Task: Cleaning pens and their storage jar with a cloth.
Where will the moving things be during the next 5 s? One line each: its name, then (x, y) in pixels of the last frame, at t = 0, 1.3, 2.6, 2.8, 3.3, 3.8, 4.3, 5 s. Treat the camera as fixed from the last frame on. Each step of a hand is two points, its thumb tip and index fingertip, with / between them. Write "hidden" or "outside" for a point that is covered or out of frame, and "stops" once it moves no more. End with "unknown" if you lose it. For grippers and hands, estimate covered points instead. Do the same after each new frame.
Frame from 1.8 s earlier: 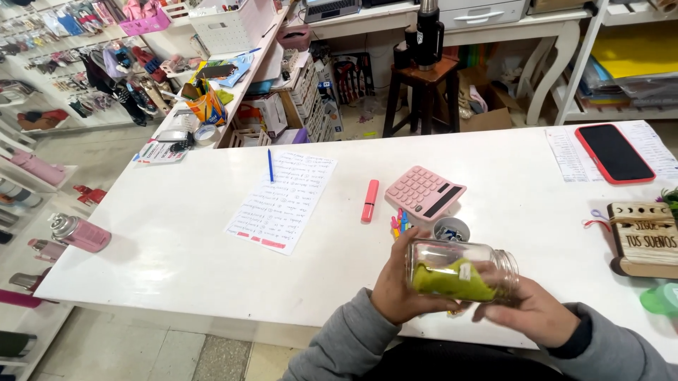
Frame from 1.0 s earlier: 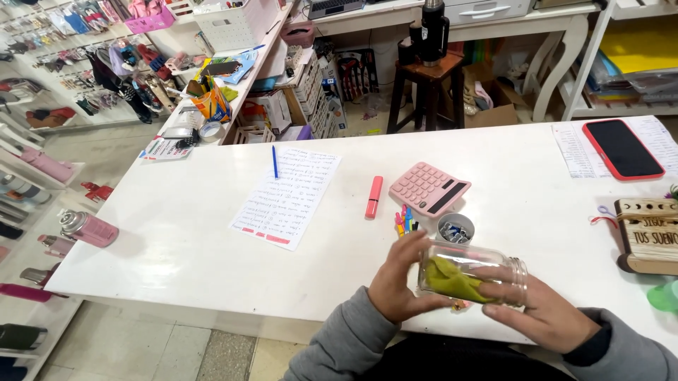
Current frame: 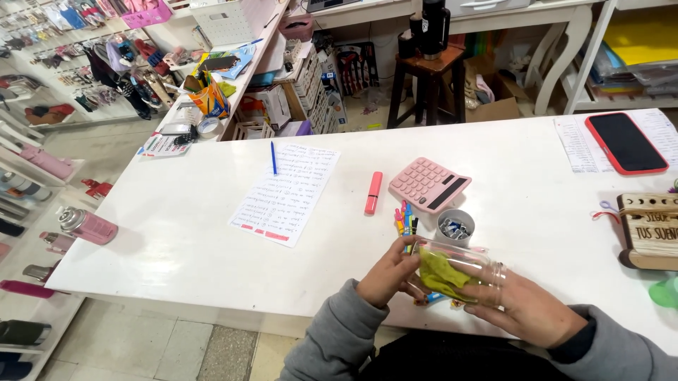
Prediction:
clear glass jar: (459, 274) (451, 248) (445, 261) (432, 245) (421, 249) (444, 265) (481, 300) (462, 288)
lime green cloth: (446, 275) (494, 249) (458, 224) (433, 246) (445, 248) (467, 239) (462, 258) (487, 268)
left hand: (415, 259)/(423, 240) (436, 269)/(416, 231) (430, 277)/(458, 254) (419, 262)/(434, 233) (416, 274)/(431, 230) (463, 307)/(448, 246) (471, 307)/(461, 261) (447, 310)/(444, 250)
right hand: (472, 311)/(459, 287) (489, 259)/(483, 246) (463, 262)/(451, 227) (436, 291)/(420, 265) (453, 288)/(440, 250) (486, 250)/(470, 238) (482, 241)/(455, 254) (507, 295)/(485, 255)

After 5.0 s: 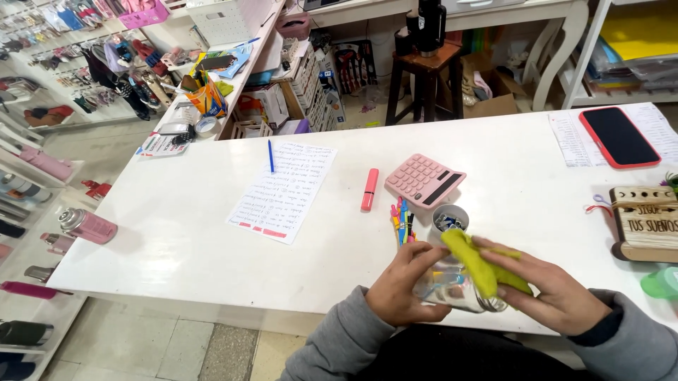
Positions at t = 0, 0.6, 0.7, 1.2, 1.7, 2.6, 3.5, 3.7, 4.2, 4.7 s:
clear glass jar: (459, 284) (457, 279) (458, 274) (448, 274) (462, 280) (456, 283) (459, 284) (466, 280) (455, 283) (467, 277)
lime green cloth: (484, 264) (484, 265) (483, 264) (486, 272) (496, 269) (493, 274) (495, 277) (503, 270) (497, 281) (499, 271)
left hand: (444, 305)/(441, 246) (434, 297)/(452, 256) (431, 289)/(450, 257) (431, 275)/(421, 232) (430, 284)/(430, 243) (412, 262)/(419, 245) (418, 266)/(425, 255) (428, 299)/(427, 242) (419, 280)/(414, 230) (433, 300)/(434, 274)
right hand: (503, 290)/(481, 251) (488, 278)/(478, 249) (477, 271)/(472, 257) (482, 280)/(475, 259) (494, 280)/(485, 257) (492, 282)/(484, 261) (494, 279)/(493, 261) (490, 274)/(489, 258) (490, 279)/(487, 262) (486, 267)/(481, 279)

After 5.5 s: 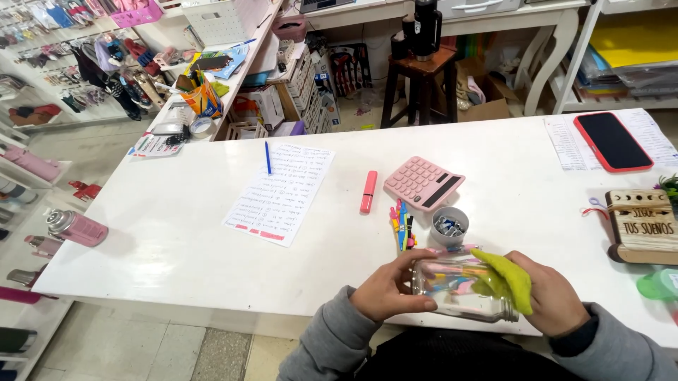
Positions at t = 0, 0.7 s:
clear glass jar: (465, 288) (446, 297)
lime green cloth: (505, 278) (487, 288)
left hand: (429, 302)/(437, 256) (414, 274)/(404, 228)
right hand: (499, 281)/(493, 262) (491, 291)/(472, 262)

